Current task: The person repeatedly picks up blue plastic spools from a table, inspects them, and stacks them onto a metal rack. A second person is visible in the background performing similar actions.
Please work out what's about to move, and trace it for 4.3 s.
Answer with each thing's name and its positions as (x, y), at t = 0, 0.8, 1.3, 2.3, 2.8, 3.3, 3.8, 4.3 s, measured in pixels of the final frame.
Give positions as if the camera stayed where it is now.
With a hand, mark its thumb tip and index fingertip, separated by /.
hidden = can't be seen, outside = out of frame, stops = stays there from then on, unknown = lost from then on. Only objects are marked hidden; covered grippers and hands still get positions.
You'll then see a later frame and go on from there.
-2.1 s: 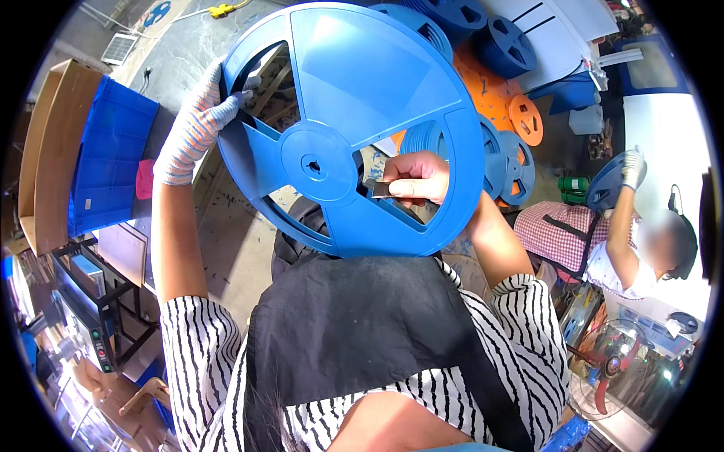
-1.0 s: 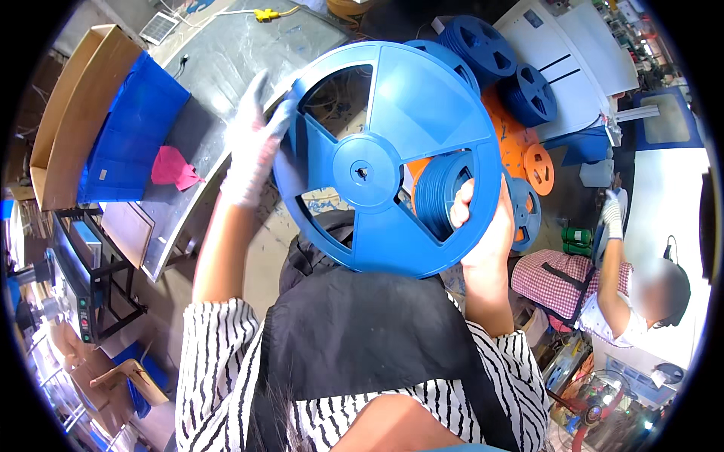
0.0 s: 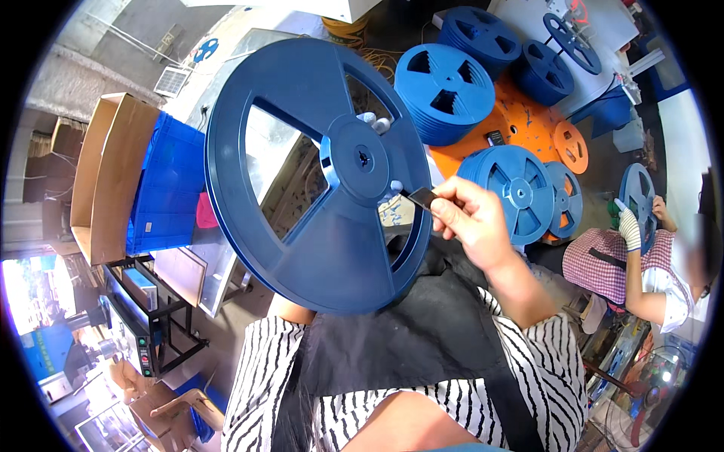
blue plastic spool: (339, 167) (332, 193) (324, 166) (391, 152) (518, 204) (520, 198) stops
small trimming knife: (428, 200) (381, 256) (508, 178) (548, 195) (519, 285) (531, 269) (525, 279) (530, 180)
blue plastic spool: (446, 84) (446, 84) (446, 84) (446, 84) (446, 84) (446, 84) (442, 88) (462, 93)
left hand: (401, 183)/(371, 121) (390, 181)/(370, 137) (353, 207)/(358, 134) (393, 185)/(418, 151) (507, 215)/(527, 192) (506, 201)/(517, 180) (429, 100)/(433, 71) (446, 124)/(440, 76)
right hand: (432, 204)/(430, 207) (396, 251)/(414, 252) (524, 153)/(505, 164) (556, 189)/(551, 187) (528, 276)/(526, 278) (536, 264)/(534, 266) (523, 279)/(524, 276) (524, 178)/(528, 176)

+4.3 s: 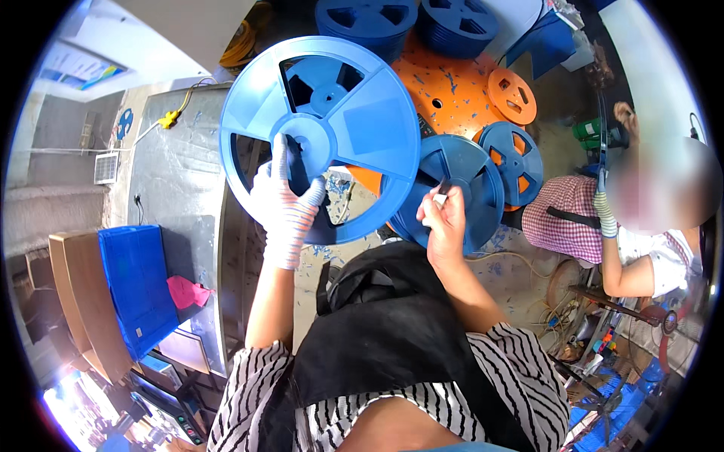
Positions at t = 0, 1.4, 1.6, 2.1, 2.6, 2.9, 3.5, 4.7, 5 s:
small trimming knife: (438, 201) (318, 244) (318, 255) (312, 311) (323, 340) (334, 343) hidden (332, 291) (289, 278)
blue plastic spool: (313, 140) (219, 276) (219, 276) (249, 307) (272, 322) (262, 321) (224, 313) (230, 332) (178, 341)
left hand: (314, 179)/(279, 135) (269, 278)/(186, 284) (269, 280)/(185, 283) (273, 341)/(218, 281) (291, 356)/(239, 295) (284, 355)/(230, 294) (252, 350)/(184, 282) (235, 347)/(191, 307) (187, 353)/(215, 318)
right hand: (429, 202)/(435, 197) (296, 245)/(309, 238) (295, 261)/(311, 250) (313, 311)/(320, 307) (324, 343)/(336, 342) (332, 343)/(338, 342) (342, 298)/(329, 287) (309, 267)/(309, 272) (292, 283)/(295, 279)

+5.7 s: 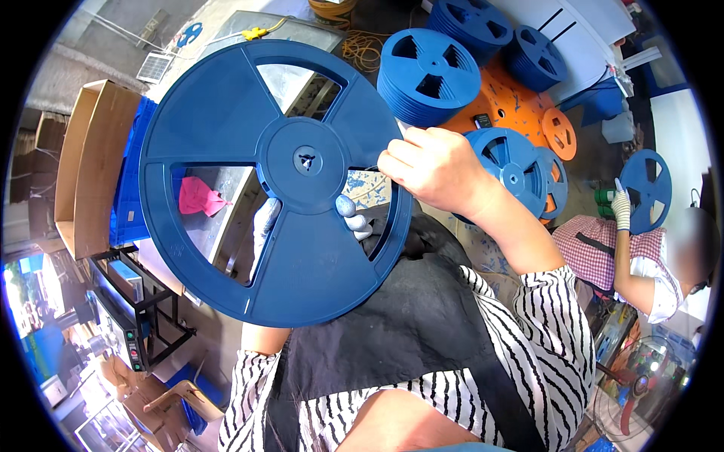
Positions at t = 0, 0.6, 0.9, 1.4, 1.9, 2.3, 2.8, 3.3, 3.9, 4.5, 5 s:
small trimming knife: (377, 169) (510, 138) (524, 215) (505, 238) (510, 247) (509, 239) (504, 245) (503, 256) (500, 270) (527, 264) (359, 151)
blue plastic spool: (294, 169) (323, 145) (385, 108) (481, 163) (510, 132) (450, 63) (448, 66) (491, 142) (480, 156) stops
blue plastic spool: (432, 66) (432, 66) (432, 66) (432, 66) (432, 66) (432, 66) (432, 66) (432, 66) (399, 35) (389, 36) (309, 92)
left hand: (278, 195)/(329, 177) (293, 177)/(345, 161) (392, 127)/(416, 129) (468, 180)/(484, 149) (494, 135)/(498, 119) (465, 66)/(484, 78) (449, 60)/(471, 71) (479, 159)/(487, 131) (401, 80)/(401, 47) (378, 64)/(366, 30) (315, 120)/(332, 112)
right hand: (397, 168)/(400, 166) (511, 135)/(507, 132) (539, 204)/(532, 205) (521, 231)/(514, 224) (522, 241)/(518, 237) (521, 233)/(516, 229) (516, 235)/(511, 231) (518, 250)/(511, 244) (514, 266)/(505, 256) (542, 259)/(535, 250) (362, 154)/(370, 156)

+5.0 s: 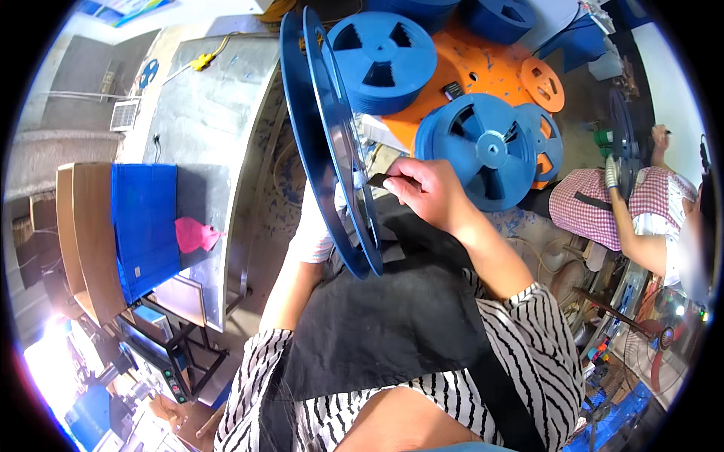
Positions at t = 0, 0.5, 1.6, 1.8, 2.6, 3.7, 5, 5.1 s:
small trimming knife: (382, 181) (332, 243) (325, 203) (320, 209) (325, 183) hidden (391, 172) (384, 169)
blue plastic spool: (334, 147) (308, 190) (261, 204) (266, 208) (242, 202) (313, 189) (264, 205) (275, 216)
left hand: (335, 160)/(346, 144) (328, 228)/(295, 174) (222, 252)/(282, 199) (223, 262)/(285, 206) (230, 250)/(263, 190) (274, 227)/(245, 180) (265, 237)/(278, 205) (264, 238)/(287, 210)
right hand: (387, 185)/(392, 183) (350, 241)/(360, 236) (351, 188)/(356, 184) (356, 189)/(353, 189) (346, 172)/(356, 170) (352, 214)/(340, 211) (392, 169)/(393, 163) (381, 167)/(388, 161)

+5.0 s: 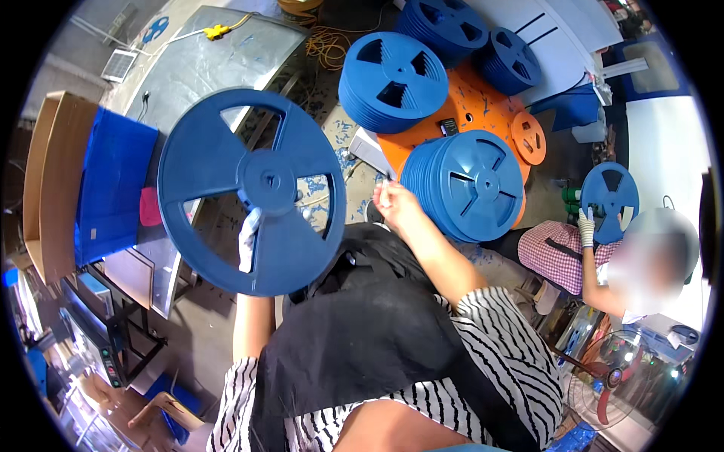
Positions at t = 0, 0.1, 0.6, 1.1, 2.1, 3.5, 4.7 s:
small trimming knife: (387, 186) (375, 182) (399, 143) stops
blue plastic spool: (261, 185) (272, 196) (287, 183) (302, 181) (433, 190) (377, 271) (469, 186)
left hand: (264, 219)/(281, 189) (259, 219)/(287, 196) (262, 207)/(311, 188) (271, 195)/(327, 182) (426, 222)/(444, 195) (386, 305)/(381, 275) (438, 192)/(412, 165)
right hand: (386, 184)/(387, 178) (371, 179)/(378, 176) (370, 180)/(377, 176) (436, 217)/(444, 200) (453, 260)/(462, 231) (442, 389)/(425, 337) (491, 231)/(505, 224)

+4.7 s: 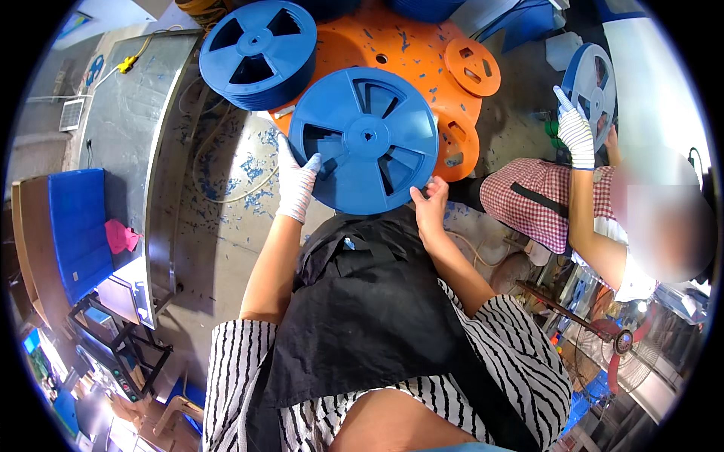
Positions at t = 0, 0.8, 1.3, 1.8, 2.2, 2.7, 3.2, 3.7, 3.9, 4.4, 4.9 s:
blue plastic spool: (364, 138) (380, 135) (400, 138) hidden hidden hidden hidden hidden hidden hidden hidden
bunch of blue plastic spools: (364, 145) (372, 142) (384, 150) (281, 369) (297, 411) (297, 440) (268, 416) (250, 410) (243, 429) (261, 382) (251, 384)
blue plastic spool: hidden hidden hidden hidden (292, 430) outside (267, 426) (251, 411) (255, 415) (269, 435) (271, 450)
left hand: (319, 157)/(285, 135) (286, 219)/(256, 210) (289, 290)/(266, 292) (293, 328)/(268, 328) (316, 403)/(308, 405) (356, 416)/(353, 410) (305, 440)/(300, 438) (271, 411)/(266, 405) (267, 404)/(257, 394) (276, 445)/(267, 424) outside/(272, 438)
right hand: (413, 188)/(435, 175) (351, 220)/(360, 198) (364, 220)/(373, 192) (330, 395)/(310, 374) (268, 429)/(275, 426) outside/(288, 449) (249, 418)/(258, 414) (241, 418)/(250, 412) (259, 439)/(262, 429) (243, 386)/(254, 393) (247, 392)/(264, 396)

